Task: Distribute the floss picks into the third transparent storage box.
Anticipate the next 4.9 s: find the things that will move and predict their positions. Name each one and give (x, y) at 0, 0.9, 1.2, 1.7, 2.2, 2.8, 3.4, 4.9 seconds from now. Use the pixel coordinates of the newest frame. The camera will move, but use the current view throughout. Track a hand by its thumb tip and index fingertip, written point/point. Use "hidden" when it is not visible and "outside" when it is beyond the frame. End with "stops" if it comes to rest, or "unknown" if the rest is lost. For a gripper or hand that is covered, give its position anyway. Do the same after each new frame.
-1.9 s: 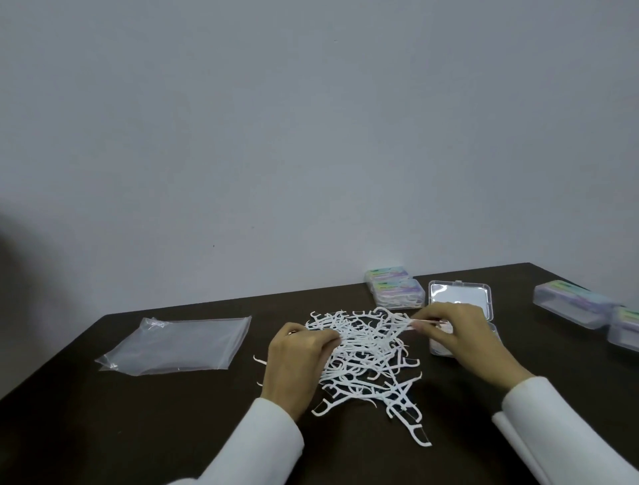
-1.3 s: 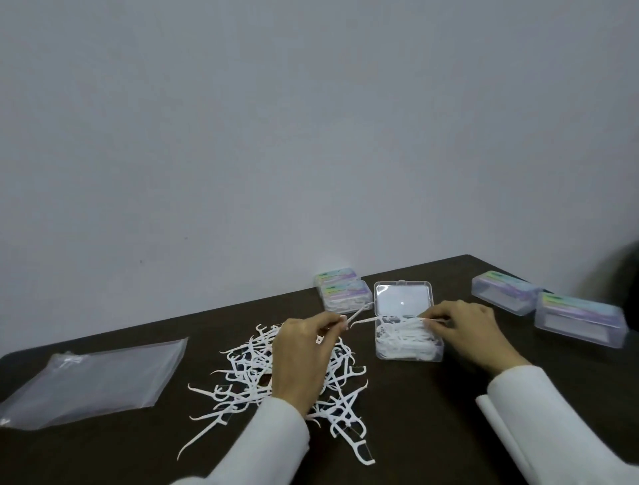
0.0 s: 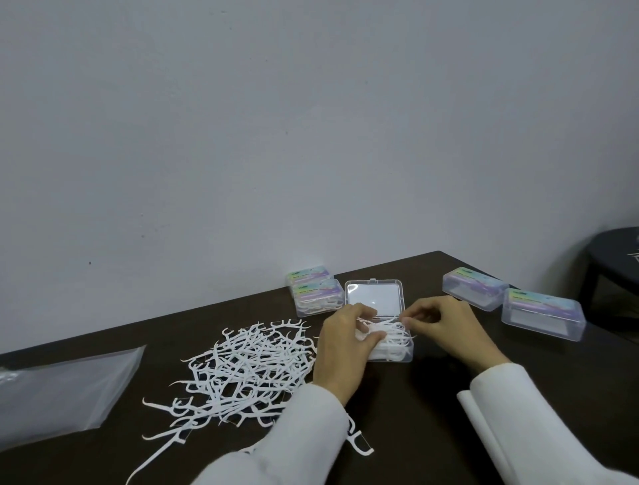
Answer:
left hand: (384, 325)/(379, 307) (358, 322)/(361, 308) (357, 319)/(362, 314) (350, 318)/(358, 310) (365, 326)/(369, 307) (352, 324)/(361, 316) (352, 316)/(350, 298) (256, 377)/(263, 363)
right hand: (399, 320)/(397, 317) (401, 327)/(397, 321) (402, 317)/(399, 308) (398, 318)/(393, 308) (395, 324)/(389, 320) (394, 327)/(394, 327) (390, 320)/(392, 319) (317, 404)/(318, 380)

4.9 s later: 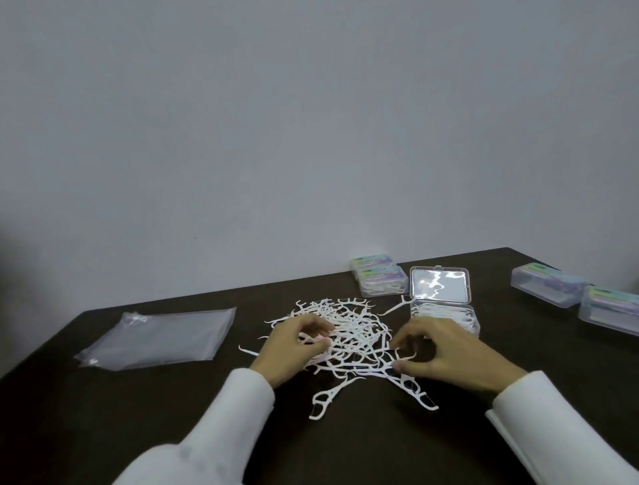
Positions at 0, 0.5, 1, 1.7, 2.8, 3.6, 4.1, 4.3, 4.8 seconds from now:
small bunch of white floss picks: hidden hidden (337, 363) (342, 348) (425, 287) (445, 296) (448, 310) (448, 310) hidden
left hand: (330, 339)/(336, 328) (335, 378)/(332, 339) (321, 372)/(319, 348) (321, 353)/(320, 343) (412, 291)/(411, 283) (441, 308)/(436, 276) (413, 289)/(417, 278) (412, 299)/(420, 282) (430, 296)/(425, 278)
right hand: (386, 364)/(386, 346) (380, 373)/(370, 350) (371, 351)/(364, 346) (374, 344)/(372, 340) (458, 296)/(454, 283) (459, 299)/(450, 287) (479, 280)/(472, 274) (484, 292)/(484, 292) (469, 272)/(480, 269)

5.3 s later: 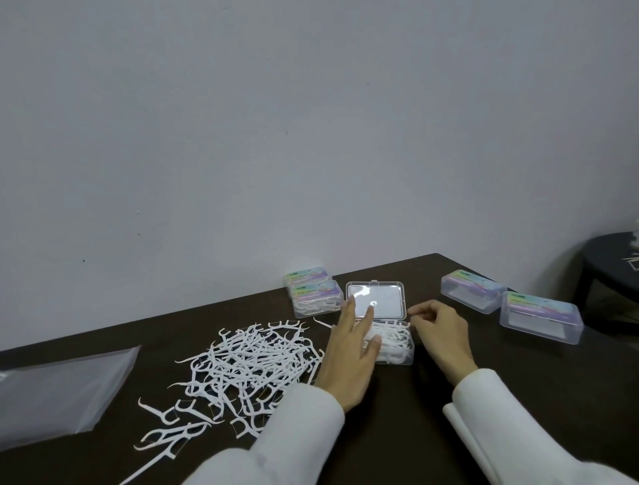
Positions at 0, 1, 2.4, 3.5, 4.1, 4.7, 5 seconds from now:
clear plastic box with pastel label: (381, 330) (381, 330) (378, 337) (378, 338) (375, 339) (374, 339) (365, 334)
left hand: (379, 328)/(369, 295) (395, 337)/(382, 299) (350, 322)/(344, 307) (351, 325)/(342, 303) (346, 326)/(340, 302) (353, 327)/(343, 306) (324, 302)/(322, 286)
right hand: (410, 316)/(406, 309) (399, 303)/(404, 294) (396, 323)/(381, 307) (377, 352)/(372, 315) (385, 354)/(369, 315) (382, 337)/(368, 315) (358, 345)/(352, 309)

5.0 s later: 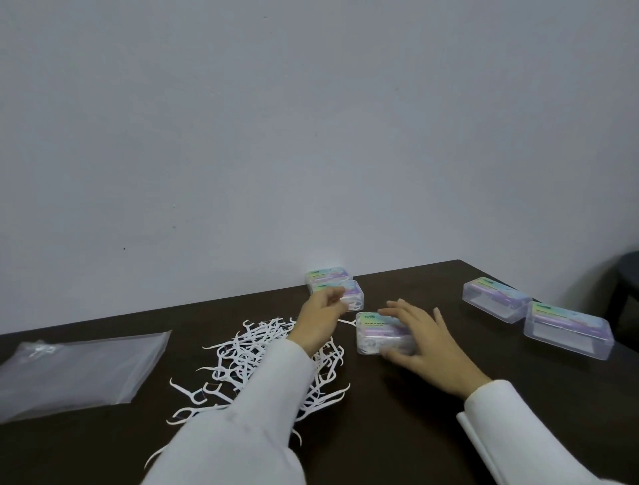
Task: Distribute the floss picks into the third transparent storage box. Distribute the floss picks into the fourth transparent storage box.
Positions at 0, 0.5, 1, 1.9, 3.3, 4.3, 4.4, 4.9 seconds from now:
clear plastic box with pastel label: (385, 334) (386, 317) (372, 267) (370, 274) stops
clear plastic box with pastel label: (568, 330) (568, 330) (568, 330) (568, 330) (461, 322) (379, 324) stops
left hand: (346, 301)/(344, 286) (332, 304)/(343, 294) (318, 294)/(324, 276) (336, 307)/(345, 282) (458, 347)/(445, 308) (357, 359)/(359, 325) (353, 378)/(360, 332) (353, 376)/(357, 332)
right hand: (377, 344)/(373, 309) (377, 325)/(366, 293) (370, 272)/(362, 251) (398, 299)/(387, 279) (465, 345)/(493, 300) (371, 332)/(391, 290) stops

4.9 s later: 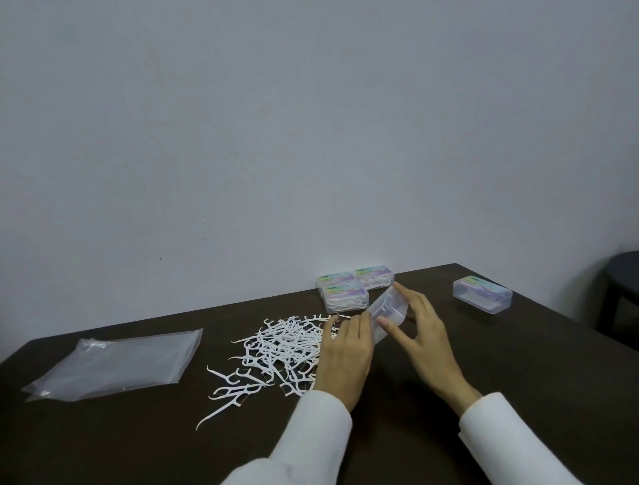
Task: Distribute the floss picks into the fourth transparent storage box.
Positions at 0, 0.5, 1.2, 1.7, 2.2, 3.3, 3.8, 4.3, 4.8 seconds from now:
clear plastic box with pastel label: (383, 314) (384, 314) (406, 323) stops
small bunch of white floss picks: hidden hidden hidden hidden hidden (309, 342) (323, 310) (374, 289) (396, 312)
small bunch of white floss picks: hidden hidden hidden hidden hidden (277, 343) (278, 317) (310, 281) (375, 274)
left hand: (362, 361)/(363, 322) (350, 323)/(348, 305) (298, 342)/(290, 314) (287, 410)/(262, 328) (278, 385)/(255, 329) (283, 345)/(285, 334) (280, 321)/(279, 315) (308, 285)/(306, 281) (375, 276)/(372, 271)
right hand: (378, 320)/(391, 282) (390, 329)/(391, 283) (399, 326)/(399, 306) (320, 339)/(327, 312) (320, 323)/(333, 320) (307, 345)/(304, 340) (321, 318)/(322, 313) (372, 292)/(367, 285) (398, 317)/(396, 313)

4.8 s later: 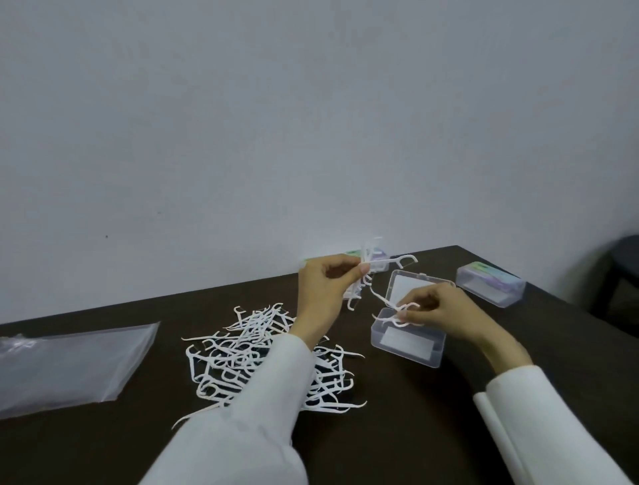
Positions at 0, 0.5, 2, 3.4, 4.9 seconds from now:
small bunch of white floss picks: (393, 309) (406, 341) (406, 341) (406, 341) hidden
small bunch of white floss picks: (371, 266) (409, 279) (388, 329) (401, 339) hidden
left hand: (369, 266)/(366, 260) (399, 278)/(397, 274) (376, 321)/(381, 295) (254, 395)/(262, 337) (252, 315)/(253, 310)
right hand: (396, 315)/(394, 311) (425, 291)/(422, 281) (388, 332)/(391, 331) (287, 375)/(291, 328) (348, 312)/(348, 301)

